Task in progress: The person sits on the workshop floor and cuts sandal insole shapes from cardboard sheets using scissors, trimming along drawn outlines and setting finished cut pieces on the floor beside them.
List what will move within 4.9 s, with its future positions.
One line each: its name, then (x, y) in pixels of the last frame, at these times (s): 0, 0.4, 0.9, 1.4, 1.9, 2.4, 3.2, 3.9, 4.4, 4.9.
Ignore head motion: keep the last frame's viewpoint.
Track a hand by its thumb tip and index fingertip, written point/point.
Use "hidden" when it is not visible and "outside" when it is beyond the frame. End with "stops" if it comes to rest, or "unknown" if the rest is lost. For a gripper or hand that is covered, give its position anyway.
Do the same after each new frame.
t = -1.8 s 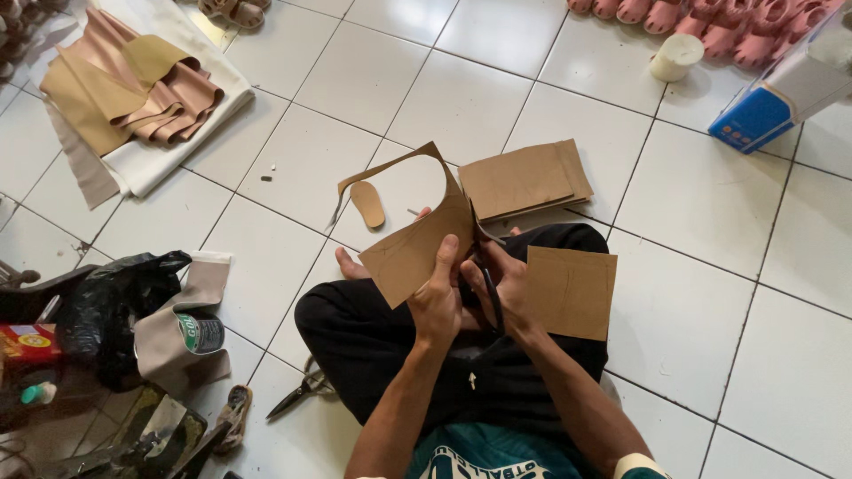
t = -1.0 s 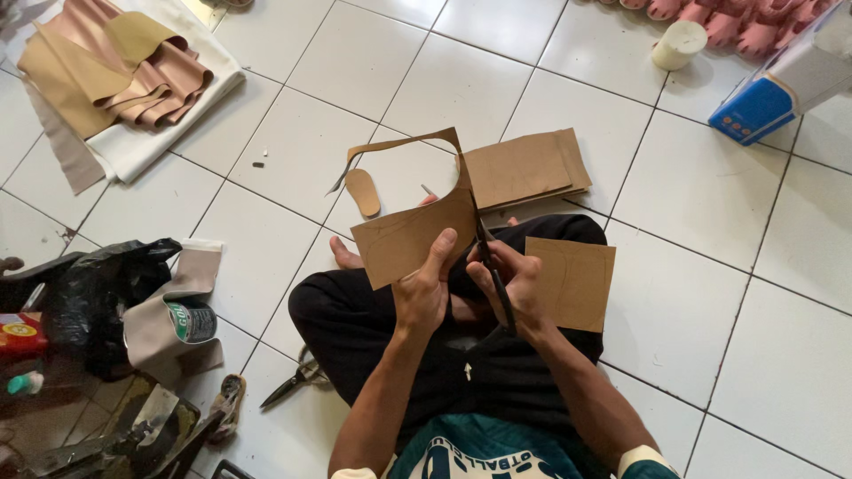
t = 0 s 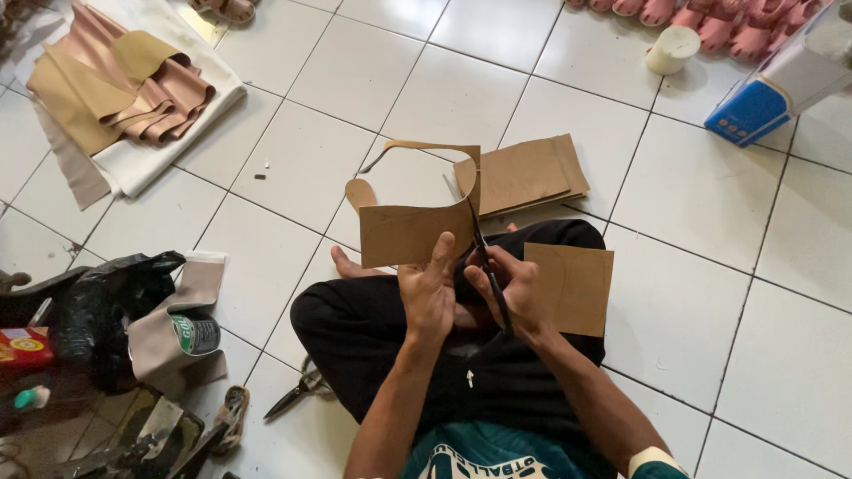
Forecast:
black scissors: (489, 270) (491, 271) (492, 276) (490, 279) (487, 276) (490, 282) (493, 287) (493, 289) (485, 297) (489, 296)
cardboard insole cutout: (414, 234) (415, 234) (410, 229) (408, 220) (414, 209) (418, 211) (433, 218) (434, 223) (431, 227) (436, 232)
cardboard sheet with cut-out hole: (473, 160) (485, 161) (499, 168) (509, 183) (521, 193) (530, 210) (535, 242) (534, 251) (518, 245) (535, 244)
left hand: (443, 237)/(429, 219) (446, 237)/(440, 224) (444, 238)/(444, 228) (445, 238)/(445, 233) (440, 236)/(431, 223) (444, 239)/(434, 221) (441, 239)/(439, 221) (445, 242)/(441, 222) (438, 237)/(435, 228) (441, 244)/(440, 233)
right hand: (464, 269)/(473, 266) (469, 266)/(469, 251) (470, 276)/(472, 267) (469, 282)/(476, 282) (464, 272)/(464, 264) (468, 283)/(471, 277) (470, 283)/(470, 270) (471, 291)/(477, 294) (467, 301)/(462, 268) (468, 292)/(465, 282)

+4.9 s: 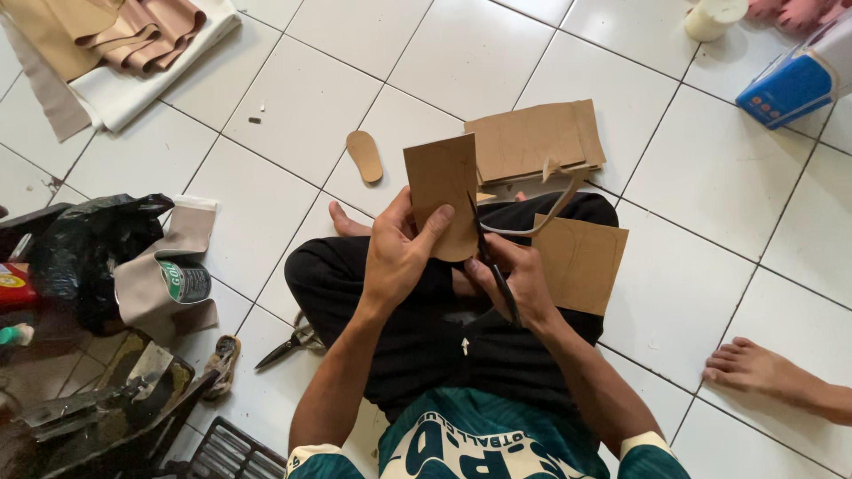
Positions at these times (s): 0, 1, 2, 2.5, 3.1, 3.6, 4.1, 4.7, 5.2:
black scissors: (493, 266) (495, 260) (502, 278) (510, 281) (507, 286) (512, 286) (504, 259) stops
cardboard insole cutout: (443, 196) (454, 211) (464, 222) (470, 239) (467, 240) (476, 255) (476, 261) (471, 258) (460, 264)
cardboard sheet with cut-out hole: (549, 217) (551, 214) (555, 221) (561, 226) (556, 221) (566, 228) (568, 223) (566, 223) (567, 216)
left hand: (448, 209)/(447, 196) (445, 199)/(440, 174) (454, 206)/(450, 185) (462, 210)/(458, 195) (460, 205)/(459, 186) (469, 215)/(468, 200) (471, 221)/(472, 204) (468, 229)/(453, 181) (464, 232)/(453, 181)
right hand: (470, 261)/(468, 250) (474, 260)/(468, 236) (475, 265)/(474, 242) (476, 270)/(471, 242) (476, 264)/(477, 254) (470, 270)/(475, 246) (471, 265)/(473, 242) (467, 258)/(471, 219) (483, 254)/(477, 246)

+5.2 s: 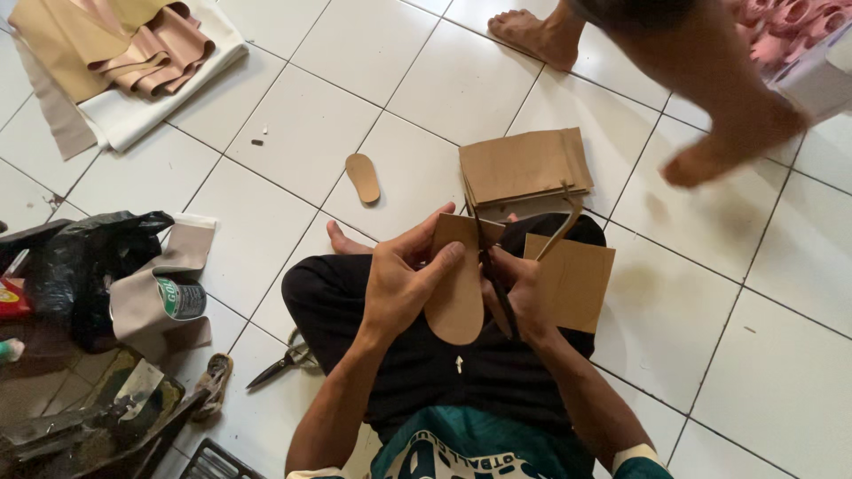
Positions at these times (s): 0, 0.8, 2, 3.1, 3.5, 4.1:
black scissors: (491, 275) (495, 275) (475, 254) (487, 262) stops
cardboard insole cutout: (455, 281) (448, 283) (414, 243) (415, 238) (406, 225) (414, 240)
cardboard sheet with cut-out hole: (556, 236) (560, 249) (428, 171) (458, 171) (445, 268) (442, 170)
left hand: (459, 250)/(449, 202) (462, 250)/(456, 197) (447, 220)/(428, 192) (452, 225)/(443, 188) (435, 206)/(429, 181) (448, 227)/(438, 198)
right hand: (477, 272)/(471, 264) (478, 276)/(480, 274) (454, 251)/(454, 207) (468, 261)/(463, 241) (464, 266)/(453, 234) (459, 257)/(461, 234)

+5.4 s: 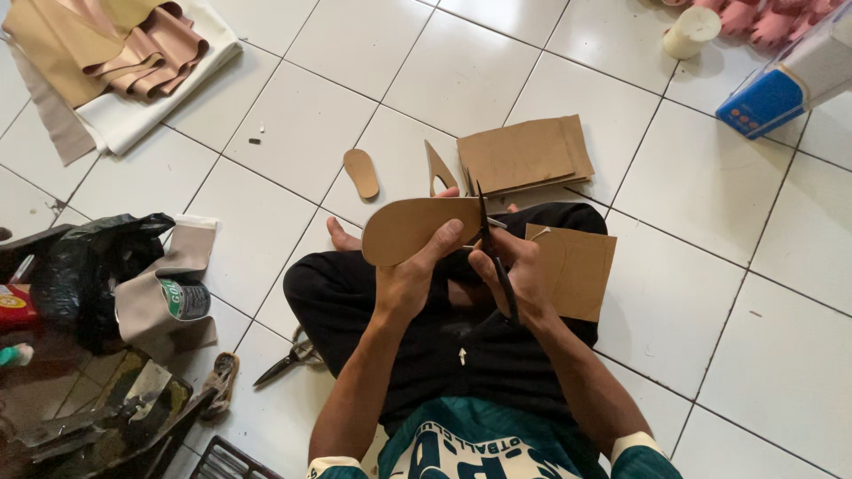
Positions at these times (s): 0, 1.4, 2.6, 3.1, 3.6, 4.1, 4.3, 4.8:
black scissors: (493, 255) (491, 260) (492, 265) (493, 271) (495, 261) (483, 269) (486, 274) (493, 283)
cardboard insole cutout: (418, 230) (409, 211) (409, 198) (408, 197) (384, 225) (391, 252) (391, 255) (379, 255)
cardboard sheet with cut-out hole: (439, 172) (442, 179) (431, 275) (425, 279) (383, 211) stops
left hand: (453, 223)/(452, 197) (446, 223)/(440, 215) (444, 222)/(432, 211) (441, 225)/(430, 216) (412, 220)/(413, 208) (421, 252)/(417, 236) (424, 255)/(414, 241) (416, 264)/(405, 239)
right hand: (471, 254)/(472, 245) (469, 266)/(469, 252) (470, 274)/(474, 272) (473, 277)/(478, 280) (467, 267)/(481, 247) (470, 294)/(481, 254) (471, 303)/(483, 262) (481, 318)/(489, 277)

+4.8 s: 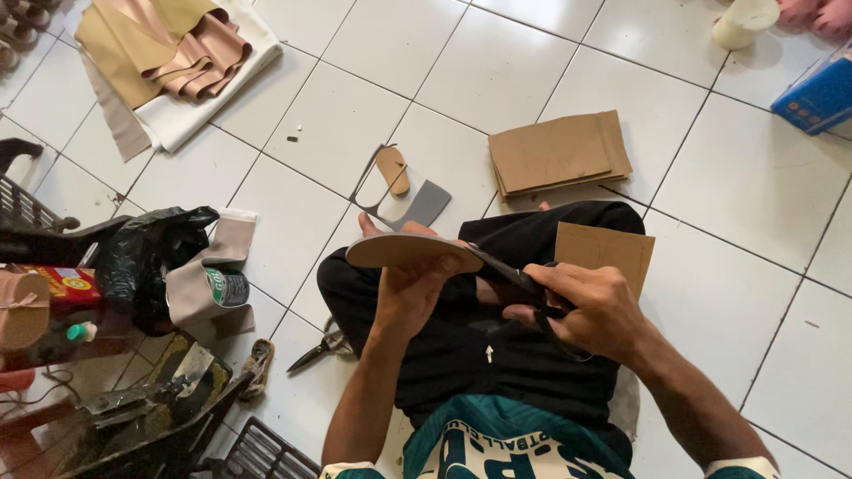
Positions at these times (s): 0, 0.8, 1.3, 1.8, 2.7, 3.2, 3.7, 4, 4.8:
black scissors: (524, 283) (544, 206) (538, 265) (533, 294) (550, 282) (524, 283) (556, 246) (546, 228) (555, 276)
cardboard insole cutout: (411, 253) (475, 257) (464, 278) (457, 289) (463, 288) (485, 293) (463, 246) (475, 250) (386, 169)
left hand: (447, 262)/(437, 237) (495, 291)/(496, 269) (470, 262)/(475, 246) (469, 291)/(472, 273) (453, 255)/(452, 238) (462, 268)/(466, 250) (427, 243)/(421, 228) (446, 265)/(437, 254) (408, 184)/(387, 171)
right hand: (512, 318)/(521, 277) (507, 232)/(520, 207) (514, 294)/(528, 254) (527, 336)/(537, 289) (531, 305)/(543, 273) (516, 300)/(525, 274) (527, 266)/(533, 243) (508, 245)/(521, 229) (530, 285)/(534, 277)

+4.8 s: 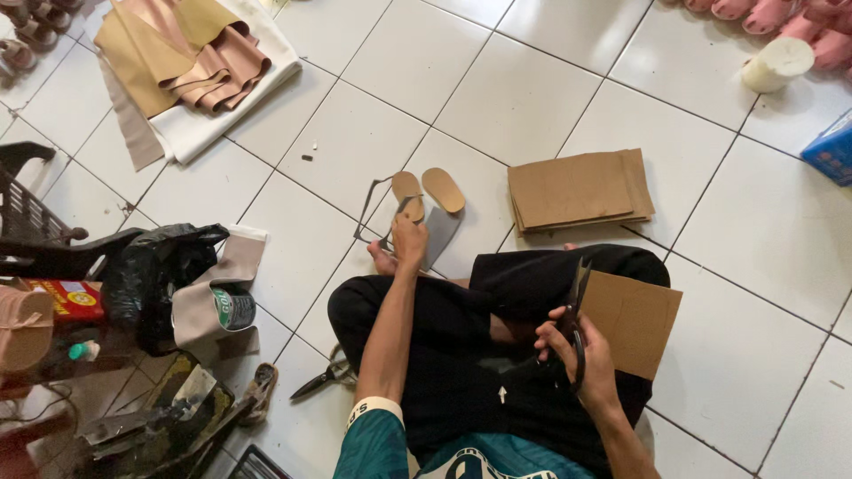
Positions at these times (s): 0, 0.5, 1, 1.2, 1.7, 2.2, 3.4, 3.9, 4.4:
black scissors: (572, 319) (569, 319) (563, 302) (554, 284) (535, 312) (516, 322) (520, 298) (529, 310) (539, 324)
cardboard sheet with cut-out hole: (434, 234) (406, 234) (441, 256) (474, 296) (466, 261) (428, 203) (456, 224) (466, 238) (482, 257)
left hand: (424, 210)/(403, 195) (426, 252)/(394, 229) (424, 255)/(427, 252) (457, 290)/(454, 287) (464, 276)/(457, 265) (434, 225)/(425, 194) (461, 242)/(447, 209) (473, 261)/(461, 233) (482, 258)/(470, 223)
right hand: (547, 327)/(550, 318) (547, 333)/(548, 319) (542, 308)/(542, 298) (535, 290)/(532, 281) (508, 316)/(519, 302) (491, 311)/(491, 289) (501, 308)/(500, 299) (511, 309)/(508, 304) (510, 315)/(509, 309)

